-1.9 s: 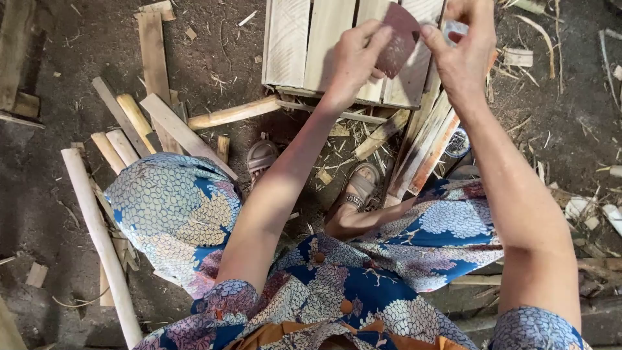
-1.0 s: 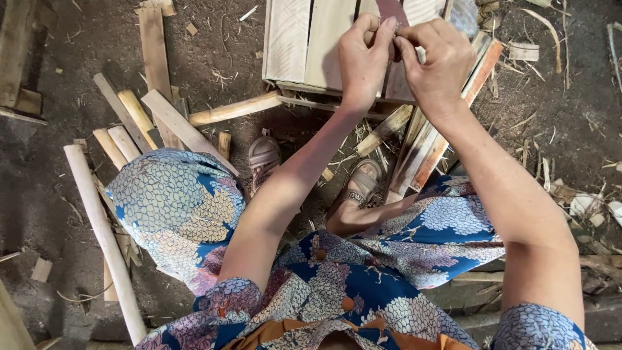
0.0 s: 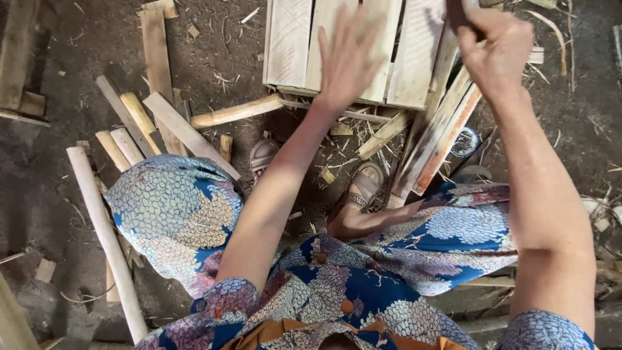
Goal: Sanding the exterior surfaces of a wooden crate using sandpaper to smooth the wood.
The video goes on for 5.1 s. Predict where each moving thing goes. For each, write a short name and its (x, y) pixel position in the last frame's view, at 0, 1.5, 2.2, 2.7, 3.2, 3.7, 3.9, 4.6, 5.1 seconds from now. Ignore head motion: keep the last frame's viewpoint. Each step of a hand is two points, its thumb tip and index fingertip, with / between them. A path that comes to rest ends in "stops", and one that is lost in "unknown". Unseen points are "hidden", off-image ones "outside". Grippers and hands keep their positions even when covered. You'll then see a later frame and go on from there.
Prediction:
maroon sandpaper piece: (459, 14) (474, 50) (432, 55) (395, 57) (392, 57) (389, 59) (385, 58) (387, 7) (384, 20)
slatted wooden crate: (354, 46) (354, 46) (354, 46) (357, 54) (348, 29) stops
left hand: (388, 56)/(381, 14) (413, 110)/(447, 79) (376, 45)/(375, 7) (360, 40)/(359, 8) (358, 43)/(362, 12) stops
right hand: (468, 23)/(457, 10) (480, 32)/(477, 53) (455, 56)/(434, 48) (397, 63)/(390, 59) (405, 68)/(375, 53) (398, 62)/(379, 50) (389, 71)/(376, 51) (385, 26)/(383, 1) (381, 42)/(379, 14)

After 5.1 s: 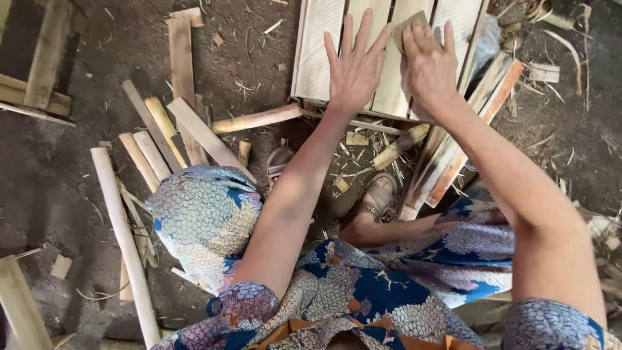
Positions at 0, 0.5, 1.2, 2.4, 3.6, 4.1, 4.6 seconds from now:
maroon sandpaper piece: (412, 33) (411, 20) hidden outside outside outside outside
right hand: (407, 53)/(408, 27) (412, 34)/(408, 12) outside outside (428, 7)/outside outside outside

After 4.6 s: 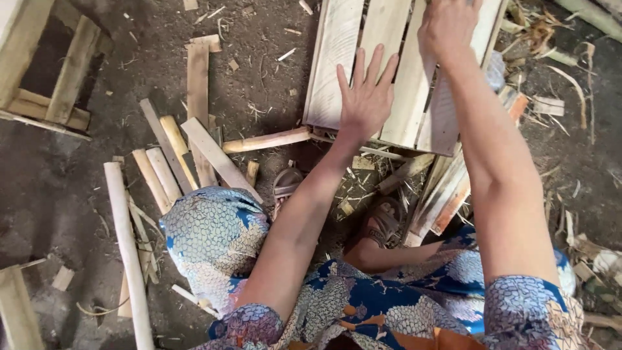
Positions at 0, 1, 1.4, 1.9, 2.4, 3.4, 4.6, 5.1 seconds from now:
maroon sandpaper piece: (433, 18) (412, 67) (396, 60) (380, 95) (389, 89) (394, 79) (406, 24) (404, 40)
left hand: (390, 88)/(393, 54) (378, 74)/(373, 49) (401, 74)/(403, 72) (387, 108)/(384, 82) (392, 107)/(403, 92) (391, 94)/(412, 83) (401, 37)/(419, 24) (386, 56)/(414, 46)
right hand: (432, 2)/outside (423, 75)/(412, 61) (407, 83)/(394, 89) (430, 90)/(424, 84) (432, 98)/(429, 85) (432, 101)/(430, 88) (431, 102)/(429, 89) (436, 103)/(430, 89)

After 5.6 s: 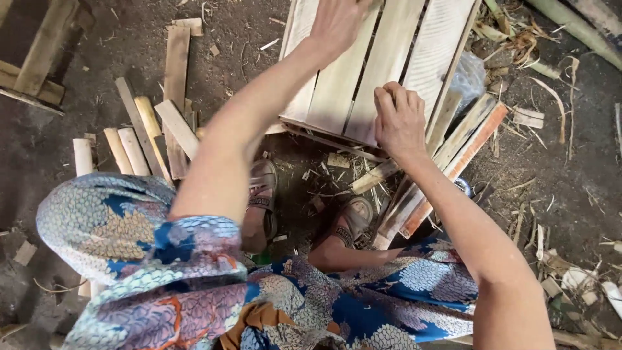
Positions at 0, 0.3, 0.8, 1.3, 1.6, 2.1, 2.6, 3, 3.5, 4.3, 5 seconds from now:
maroon sandpaper piece: (340, 77) (332, 97) (332, 103) (336, 113) (346, 51) (344, 70) (339, 100) (359, 47) (363, 44) (444, 160) (458, 114)
slatted wooden crate: (377, 68) (377, 68) (377, 68) (377, 68) (377, 68) (377, 68) (377, 68) (377, 68) (377, 68) (377, 68) (374, 90)
right hand: (382, 102)/(378, 89) (383, 104)/(379, 90) (382, 102)/(380, 89) (381, 104)/(379, 90) (378, 100)/(376, 88) (379, 102)/(377, 89) (380, 104)/(378, 92) (381, 104)/(378, 90) (383, 97)/(381, 82) (458, 151)/(460, 151) (451, 118)/(444, 116)

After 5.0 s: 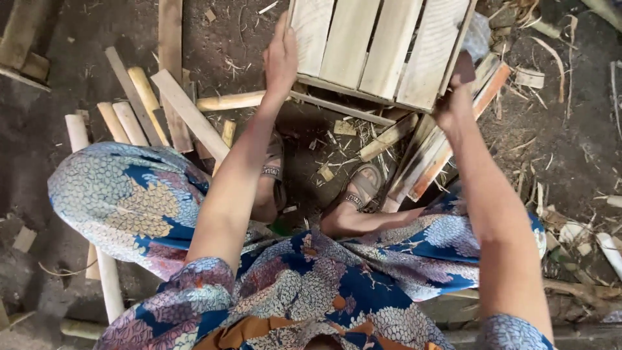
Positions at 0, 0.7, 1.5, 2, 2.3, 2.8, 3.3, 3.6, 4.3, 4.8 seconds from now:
maroon sandpaper piece: (463, 70) (405, 7) (433, 25) (475, 69) (509, 30) (415, 14) (395, 27) (392, 27) (384, 41) (393, 64)
slatted wooden crate: (377, 47) (301, 35) (322, 36) (387, 40) (382, 47) stops
left hand: (290, 31)/(284, 10) (215, 34)/(217, 25) (233, 33)/(245, 36) (296, 31)/(295, 27) (294, 34)/(297, 32) (345, 23)/outside (373, 50)/(375, 31) (367, 40)/(366, 47) (384, 55)/(381, 37) (380, 53)/(390, 44)
right hand: (456, 74)/(448, 74) (413, 14)/(389, 11) (435, 29)/(414, 36) (464, 74)/(452, 65) (502, 40)/(503, 34) (435, 16)/(434, 11) (409, 28)/(412, 33) (402, 39)/(404, 33) (381, 55)/(409, 6) (400, 50)/(395, 47)

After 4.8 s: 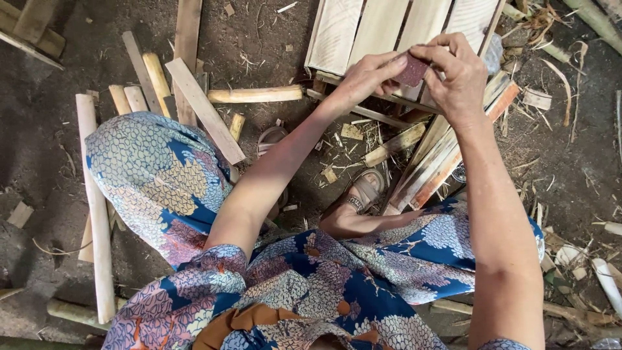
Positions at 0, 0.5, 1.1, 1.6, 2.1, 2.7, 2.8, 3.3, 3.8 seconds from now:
maroon sandpaper piece: (410, 68) (459, 57) (401, 61) (386, 29) (393, 35) (400, 33) stops
slatted wooden crate: (402, 51) (402, 51) (400, 47) (410, 27) stops
left hand: (400, 56)/(408, 49) (382, 9)/outside (379, 18)/outside (350, 33)/(340, 4) (351, 35)/(341, 6) (341, 30)/outside (340, 29)/outside (335, 22)/(316, 16) (334, 21)/(323, 30)
right hand: (419, 56)/(415, 52) (475, 65)/(477, 69) (431, 58)/(439, 54) (390, 31)/(394, 22) (391, 57)/(398, 17) (396, 49)/(397, 18) (401, 46)/(398, 16) (402, 47)/(396, 18) (408, 50)/(393, 16)

